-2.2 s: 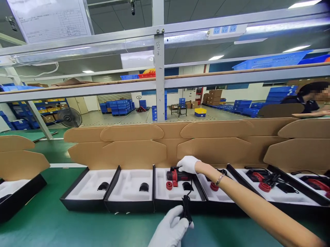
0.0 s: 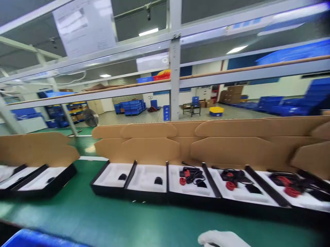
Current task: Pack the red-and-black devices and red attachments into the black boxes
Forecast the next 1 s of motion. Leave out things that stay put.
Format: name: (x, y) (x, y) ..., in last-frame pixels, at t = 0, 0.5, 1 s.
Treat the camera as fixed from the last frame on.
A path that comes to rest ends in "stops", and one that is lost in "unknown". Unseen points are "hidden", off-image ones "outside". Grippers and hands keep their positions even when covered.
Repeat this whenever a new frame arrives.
red ring attachment: hidden (164, 225) (148, 174)

